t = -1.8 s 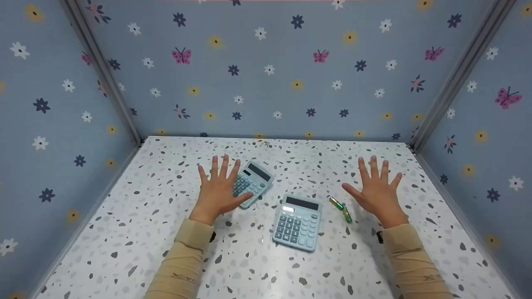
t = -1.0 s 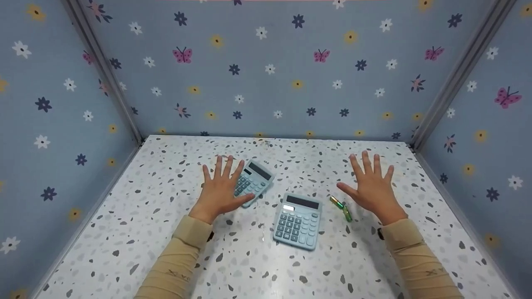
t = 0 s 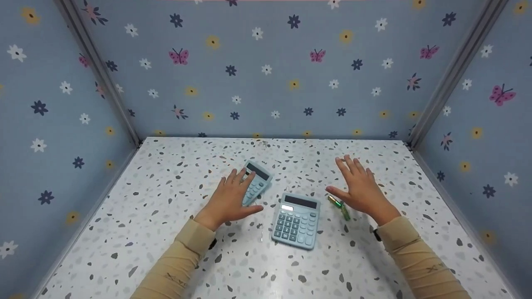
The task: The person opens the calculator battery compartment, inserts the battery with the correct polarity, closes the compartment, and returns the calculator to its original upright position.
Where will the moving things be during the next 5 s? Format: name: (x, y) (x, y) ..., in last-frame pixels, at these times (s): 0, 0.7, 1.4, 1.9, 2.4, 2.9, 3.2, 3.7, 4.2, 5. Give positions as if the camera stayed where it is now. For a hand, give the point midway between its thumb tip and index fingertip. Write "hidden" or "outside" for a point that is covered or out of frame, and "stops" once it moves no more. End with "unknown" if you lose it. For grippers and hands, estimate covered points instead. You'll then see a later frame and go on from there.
light blue calculator: (296, 221) (296, 221) (296, 221) (296, 221) (296, 221) (296, 221) (297, 221) (297, 221) (296, 214) (299, 204)
left hand: (253, 185) (261, 195) (266, 203) (269, 209) (270, 212) (273, 217) (276, 223) (278, 224) (275, 211) (275, 201)
right hand: (326, 169) (320, 173) (312, 180) (307, 186) (305, 192) (305, 197) (306, 196) (306, 196) (308, 191) (313, 183)

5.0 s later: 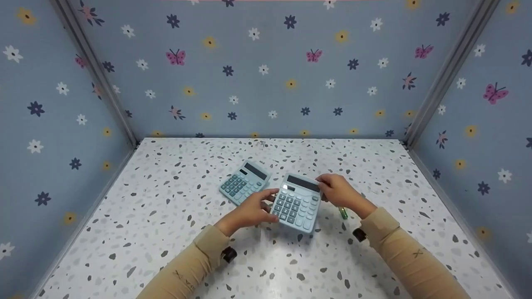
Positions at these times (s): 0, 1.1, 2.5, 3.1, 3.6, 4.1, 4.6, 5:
light blue calculator: (297, 203) (300, 200) (298, 193) (290, 184) (288, 180) (287, 182) (284, 191) (284, 193)
left hand: (273, 200) (280, 207) (277, 195) (273, 185) (270, 180) (269, 182) stops
right hand: (310, 181) (313, 181) (309, 171) (308, 169) (304, 171) (303, 175) (299, 184) (298, 186)

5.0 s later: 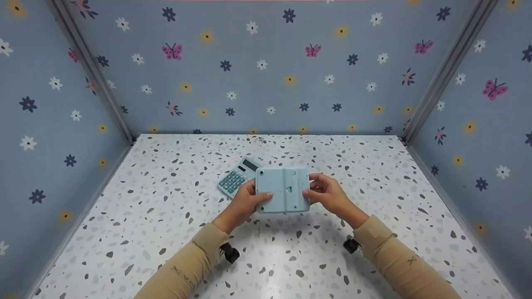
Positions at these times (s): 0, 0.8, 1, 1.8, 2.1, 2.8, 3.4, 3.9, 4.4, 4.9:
light blue battery cover: (296, 189) (296, 184) (296, 183) (298, 182) (298, 182) (298, 181) (299, 182) (301, 182) (302, 182) (304, 174)
right hand: (297, 182) (297, 172) (296, 172) (289, 175) (289, 174) (289, 173) (287, 175) (289, 178) (290, 179) (297, 170)

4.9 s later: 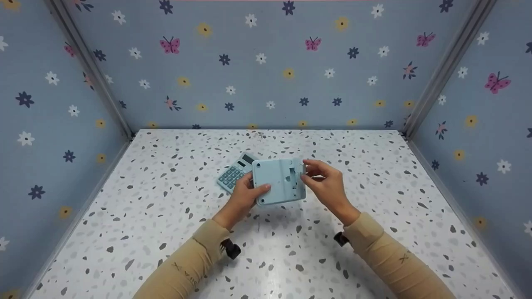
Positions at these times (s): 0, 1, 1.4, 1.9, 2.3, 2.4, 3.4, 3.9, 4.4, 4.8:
light blue battery cover: (303, 169) (306, 180) (305, 188) (305, 197) (306, 207) (306, 208) (306, 209) stops
right hand: (296, 165) (299, 176) (300, 185) (299, 196) (301, 201) (300, 202) (301, 204) (304, 190) (315, 178) (325, 178)

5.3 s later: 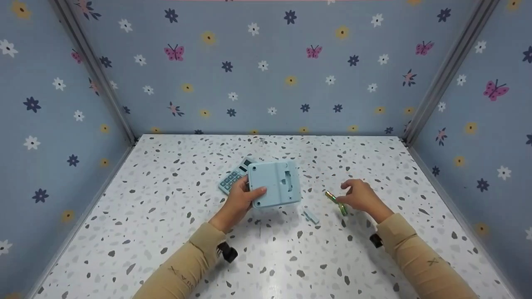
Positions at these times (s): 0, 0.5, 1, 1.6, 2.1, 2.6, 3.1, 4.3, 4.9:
green and gold battery: (343, 208) (343, 208) (342, 207) (342, 206) (345, 192) (343, 185) (337, 184) (325, 183) (316, 181)
right hand: (332, 190) (334, 200) (334, 204) (336, 205) (338, 189) (336, 183) (331, 181) (317, 179) (309, 177)

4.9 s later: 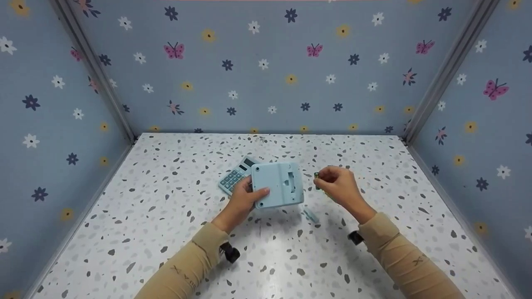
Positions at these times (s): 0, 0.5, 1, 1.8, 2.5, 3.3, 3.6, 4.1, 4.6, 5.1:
green and gold battery: (317, 180) (312, 178) (306, 177) (296, 183) stops
right hand: (309, 176) (304, 172) (299, 170) (292, 173) (290, 175) (291, 171) stops

